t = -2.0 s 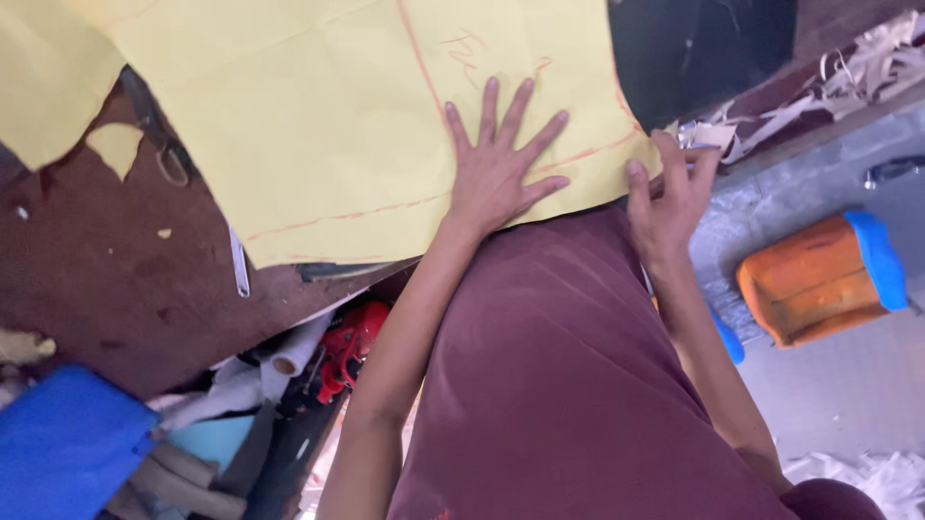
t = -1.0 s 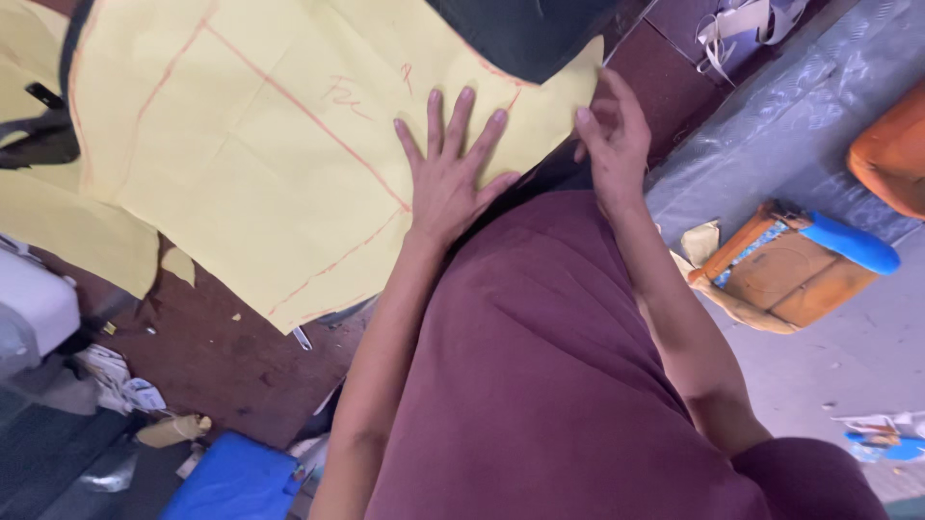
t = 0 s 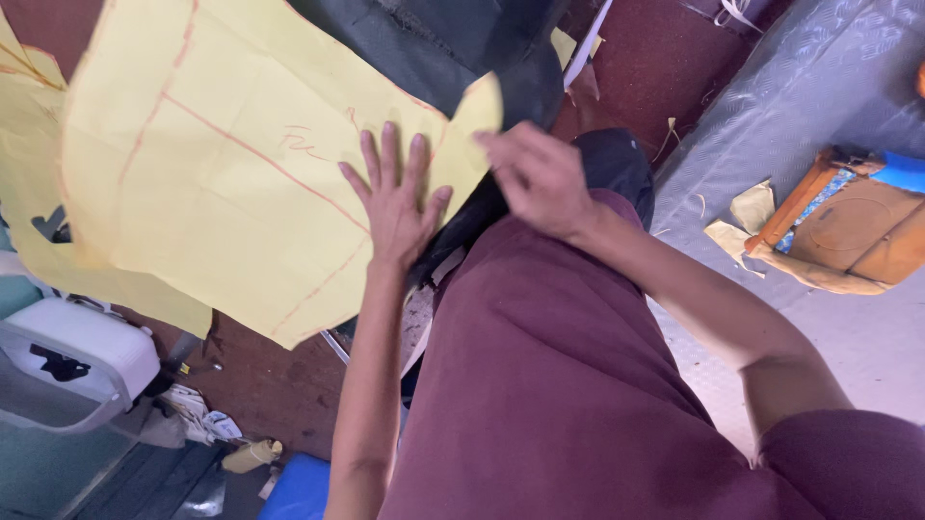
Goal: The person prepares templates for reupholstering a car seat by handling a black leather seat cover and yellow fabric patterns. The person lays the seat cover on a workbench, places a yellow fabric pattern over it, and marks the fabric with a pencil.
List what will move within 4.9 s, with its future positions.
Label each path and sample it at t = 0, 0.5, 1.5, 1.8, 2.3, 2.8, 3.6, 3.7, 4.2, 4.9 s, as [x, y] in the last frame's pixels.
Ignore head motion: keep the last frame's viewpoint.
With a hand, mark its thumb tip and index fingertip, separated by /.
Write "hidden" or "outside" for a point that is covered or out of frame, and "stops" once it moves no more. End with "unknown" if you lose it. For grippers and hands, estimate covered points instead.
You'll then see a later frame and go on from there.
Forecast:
large yellow pattern with red lines: [231, 159] [271, 154] [266, 160] [256, 154] [257, 142] [253, 155] [310, 137] [294, 184] [324, 188] [340, 218]
left hand: [453, 184]/[423, 132] [505, 178]/[482, 124] [404, 88]/[364, 40] outside outside [316, 8]/outside unknown
right hand: [495, 162]/[478, 140] [562, 88]/[573, 56] [497, 138]/[492, 88] [494, 139]/[490, 89] [493, 139]/[487, 87] [439, 144]/[418, 91] [460, 140]/[439, 97] [472, 141]/[448, 98] [475, 137]/[449, 93] [438, 201]/[407, 171]

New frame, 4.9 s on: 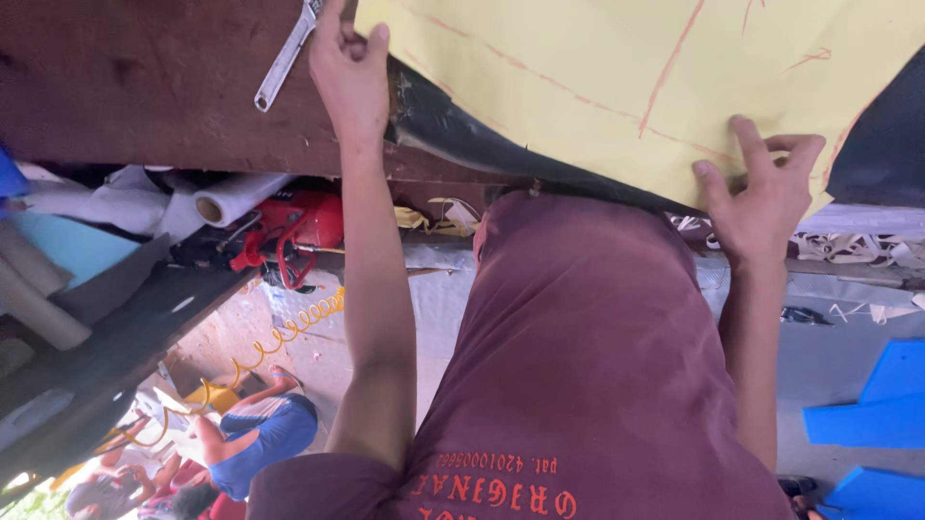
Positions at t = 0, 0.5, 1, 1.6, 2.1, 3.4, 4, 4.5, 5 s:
large yellow pattern with red lines: [665, 58] [683, 52] [668, 34] [642, 4] [595, 38] outside outside [166, 31] [8, 16]
right hand: [710, 170]/[745, 125] [713, 163]/[740, 131] [710, 164]/[737, 125] [697, 161]/[728, 122] [591, 160]/[600, 97] [825, 78]/[921, 36] [751, 43]/[813, 14] [327, 56]/[331, 6] [181, 40]/[177, 1]

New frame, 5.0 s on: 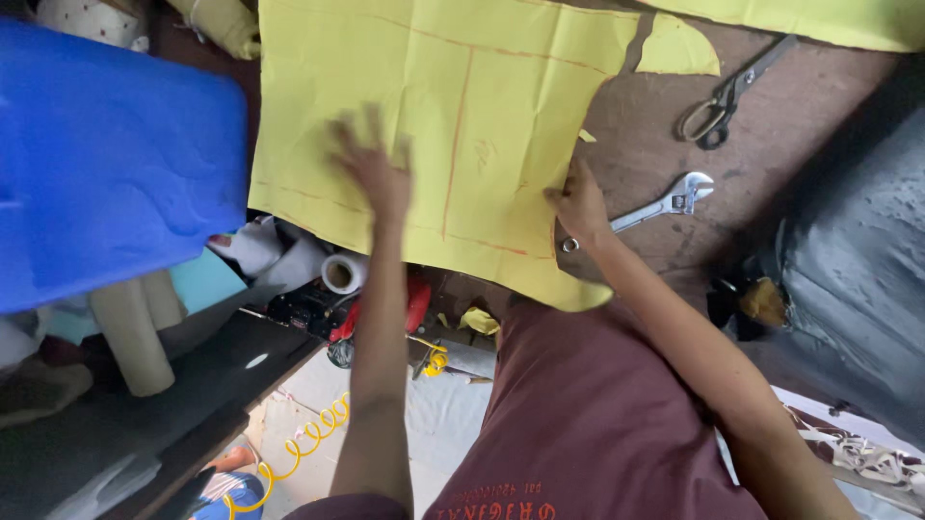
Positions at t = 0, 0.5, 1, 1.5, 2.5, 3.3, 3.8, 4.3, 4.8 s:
large yellow pattern with red lines: [434, 130] [405, 101] [413, 100] stops
small curved yellow pattern piece: [675, 49] [661, 41] [635, 50] [637, 56] [634, 58] [634, 58] [634, 58] [634, 58] hidden
silver adjustable wrench: [650, 211] [650, 211] [650, 211] [650, 211] [652, 194] [552, 57] [538, 58] [538, 58] hidden
creased yellow pattern sheet: [809, 17] [809, 17] [809, 17] [809, 17] [809, 17] [809, 17] [809, 17] outside [651, 63]
left hand: [410, 145]/[370, 108] [462, 146]/[437, 107] [583, 71]/[587, 31] [587, 81]/[597, 46] [636, 204]/[647, 186] [560, 71]/[562, 51] [621, 27]/outside outside [469, 196]/[479, 190]
right hand: [551, 189]/[562, 161] [635, 89]/[647, 48] [599, 100]/[624, 55] [595, 98]/[624, 48] [671, 209]/[675, 179] [681, 272]/[681, 250] [718, 286]/[721, 263] [822, 274]/[829, 267] [738, 243]/[775, 208]

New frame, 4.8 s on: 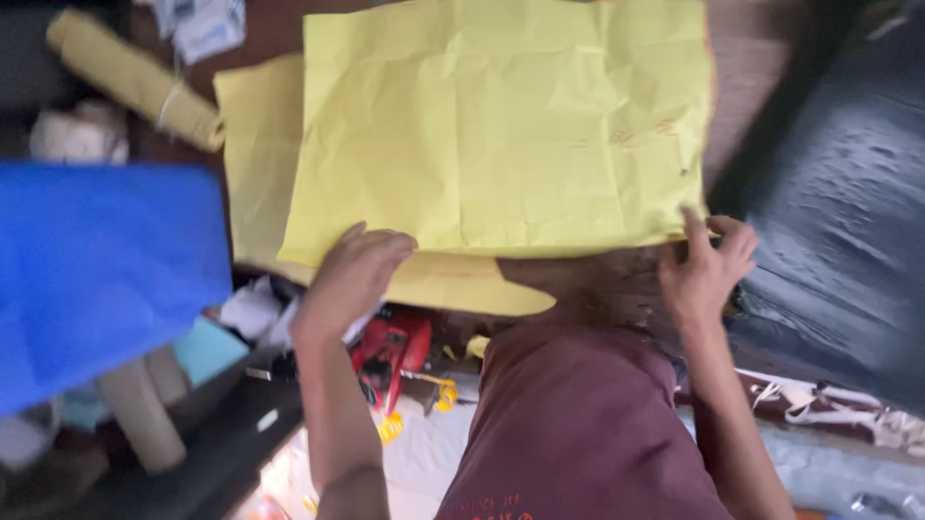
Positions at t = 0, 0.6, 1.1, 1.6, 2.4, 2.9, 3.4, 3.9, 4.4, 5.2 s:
creased yellow pattern sheet: [499, 130] [461, 188] [490, 116] [457, 132] [364, 155] outside [383, 308] [540, 210] [641, 232] [797, 265]
left hand: [402, 251]/[411, 243] [367, 176]/[369, 149] [406, 126]/[403, 100] [499, 193]/[531, 74] [114, 182]/outside outside [153, 269]/[100, 267] [277, 246]/[250, 228] [510, 161]/[489, 130] [541, 141]/[543, 109]
right hand: [670, 252]/[693, 216] [665, 192]/[663, 148] [641, 124]/[636, 77] [645, 181]/[634, 144] [917, 53]/[918, 46] [580, 155]/[587, 85] [626, 237]/[594, 198] [710, 260]/[735, 217] unknown

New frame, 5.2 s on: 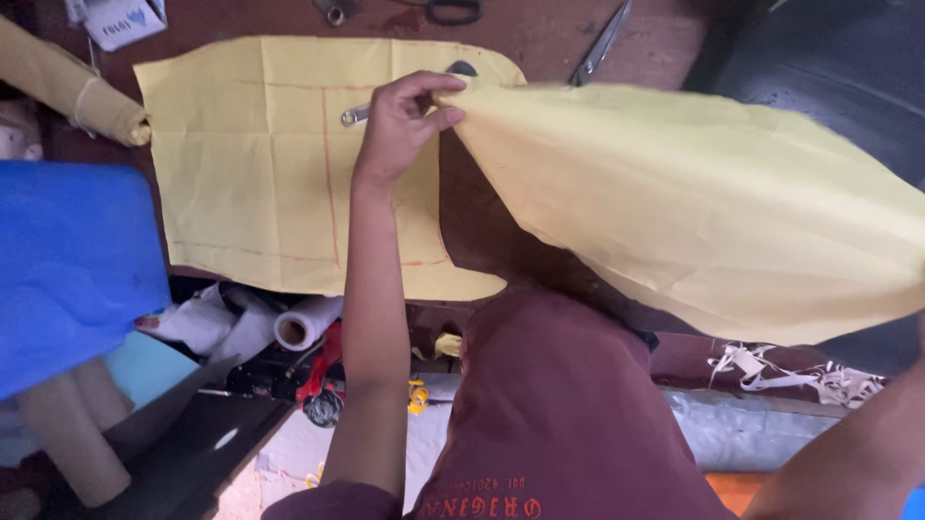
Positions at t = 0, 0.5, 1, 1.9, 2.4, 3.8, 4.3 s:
creased yellow pattern sheet: [694, 202] [572, 216] [345, 141] [392, 218] [412, 206] [463, 191] [453, 195]
left hand: [462, 113]/[459, 80] [290, 119]/[258, 105] unknown

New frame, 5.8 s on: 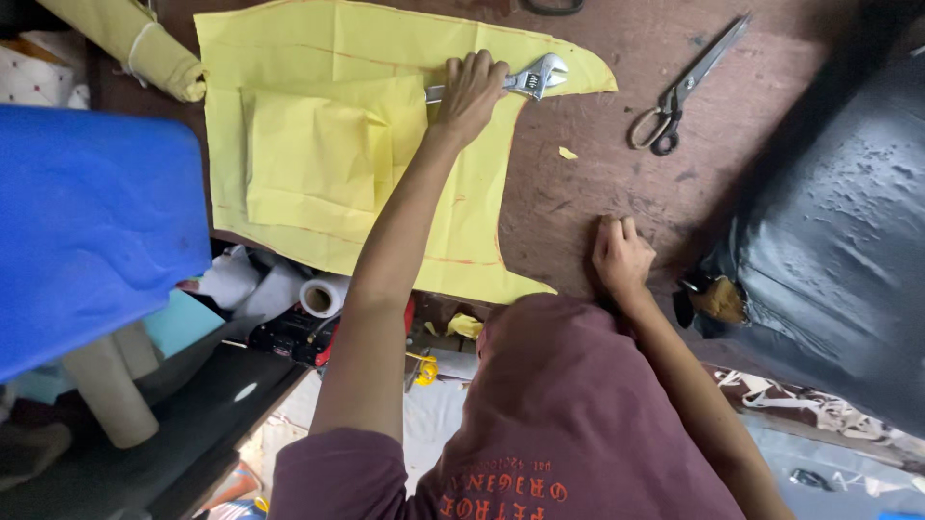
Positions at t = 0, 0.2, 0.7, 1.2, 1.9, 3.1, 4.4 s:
silver adjustable wrench: [503, 84] [504, 72] [450, 69] [347, 139] [347, 153] [347, 153] hidden
bunch of yellow pattern pieces: hidden hidden hidden hidden hidden outside [424, 102]
left hand: [503, 92]/[501, 76] [505, 83]/[501, 70] [462, 94]/[445, 70] [359, 152]/[344, 137] [503, 88]/[483, 49] outside [442, 187]/[397, 145]
right hand: [603, 229]/[608, 222] [604, 228]/[608, 223] [602, 231]/[609, 230] [604, 229]/[611, 229] [738, 208]/[743, 195] [896, 183]/[908, 175] [896, 194]/[894, 196]

